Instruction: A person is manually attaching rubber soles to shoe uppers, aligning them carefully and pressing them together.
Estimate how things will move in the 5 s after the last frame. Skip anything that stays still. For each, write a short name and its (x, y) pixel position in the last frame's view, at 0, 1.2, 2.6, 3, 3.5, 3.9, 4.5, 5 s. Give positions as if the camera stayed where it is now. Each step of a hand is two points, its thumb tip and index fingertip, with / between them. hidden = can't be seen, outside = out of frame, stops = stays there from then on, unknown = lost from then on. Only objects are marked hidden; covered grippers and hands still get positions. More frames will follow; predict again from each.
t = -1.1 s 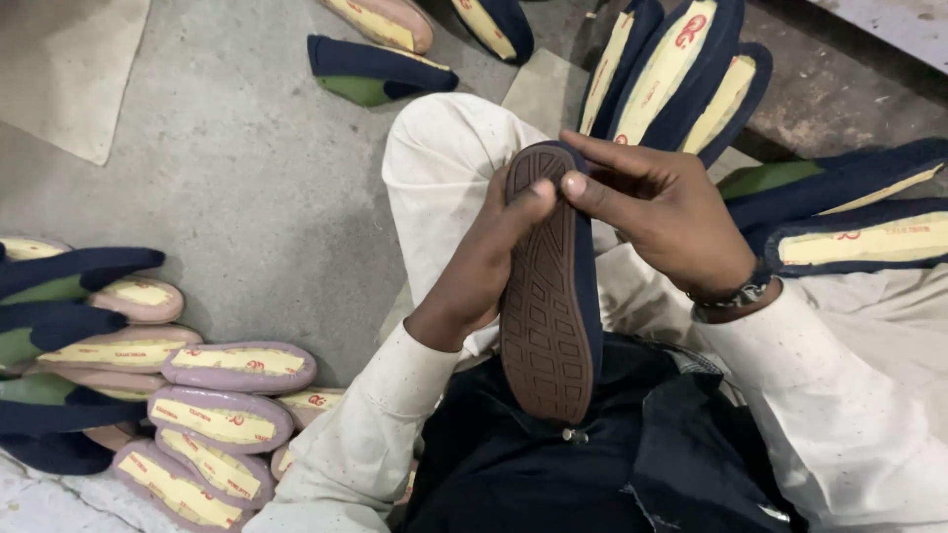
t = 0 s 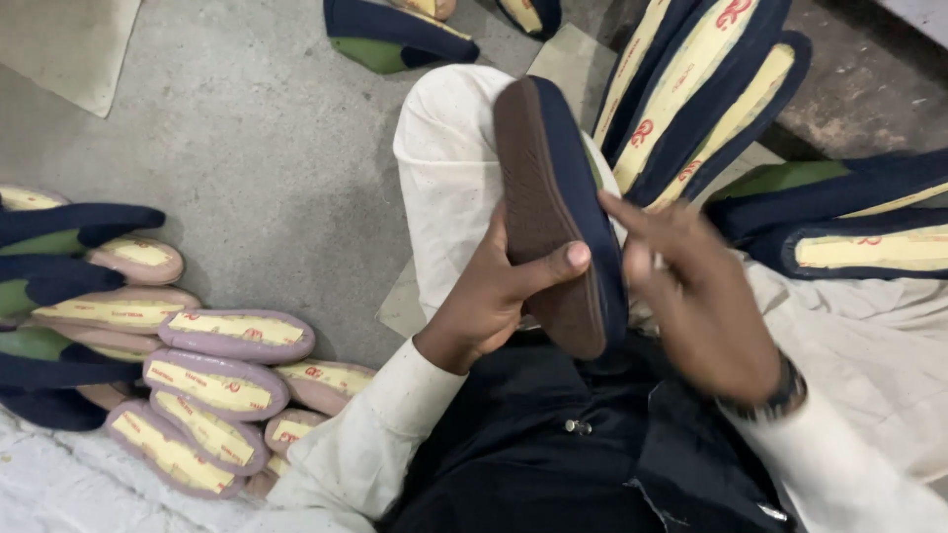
navy shoe with brown rubber sole: (560, 219) (562, 214) (707, 268) (706, 251) (714, 236) (759, 185) (817, 266) (609, 242)
left hand: (580, 247)/(552, 182) (598, 298)/(558, 187) (673, 228)/(678, 197) (655, 145)/(626, 210) (672, 67)/(661, 172) (751, 146)/(714, 87) (763, 216)/(712, 223) (630, 181)/(592, 137)
right hand: (633, 257)/(607, 196) (580, 121)/(576, 56) (640, 266)/(676, 222) (741, 191)/(679, 167) (800, 159)/(689, 159) (646, 335)/(683, 230) (788, 203)/(758, 179) (767, 211)/(709, 176)

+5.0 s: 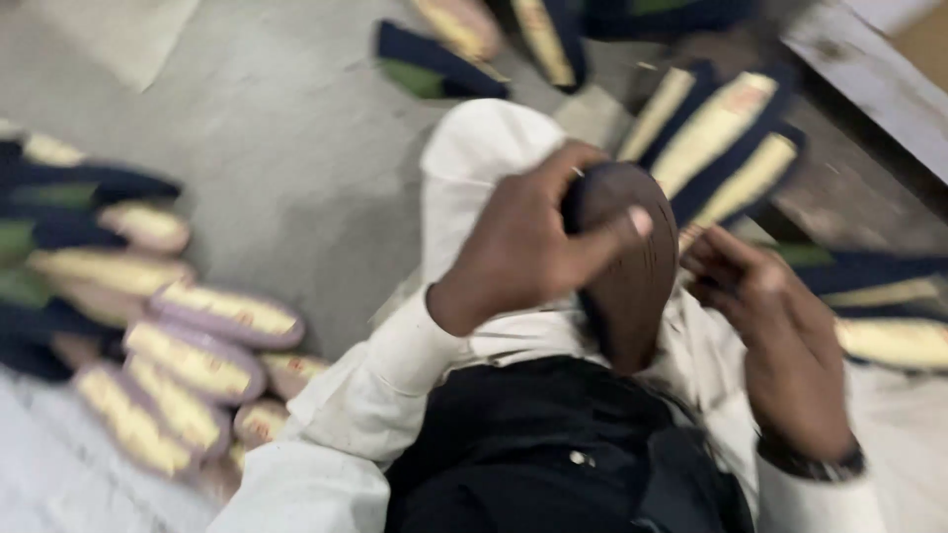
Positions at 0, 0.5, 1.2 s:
navy shoe with brown rubber sole: (624, 264) (246, 63) (317, 23)
left hand: (643, 223)/(613, 180) (243, 76)/(224, 76) (662, 269)/(662, 264)
right hand: (761, 272)/(711, 235) (649, 253)/(641, 249) (668, 235)/(650, 221)

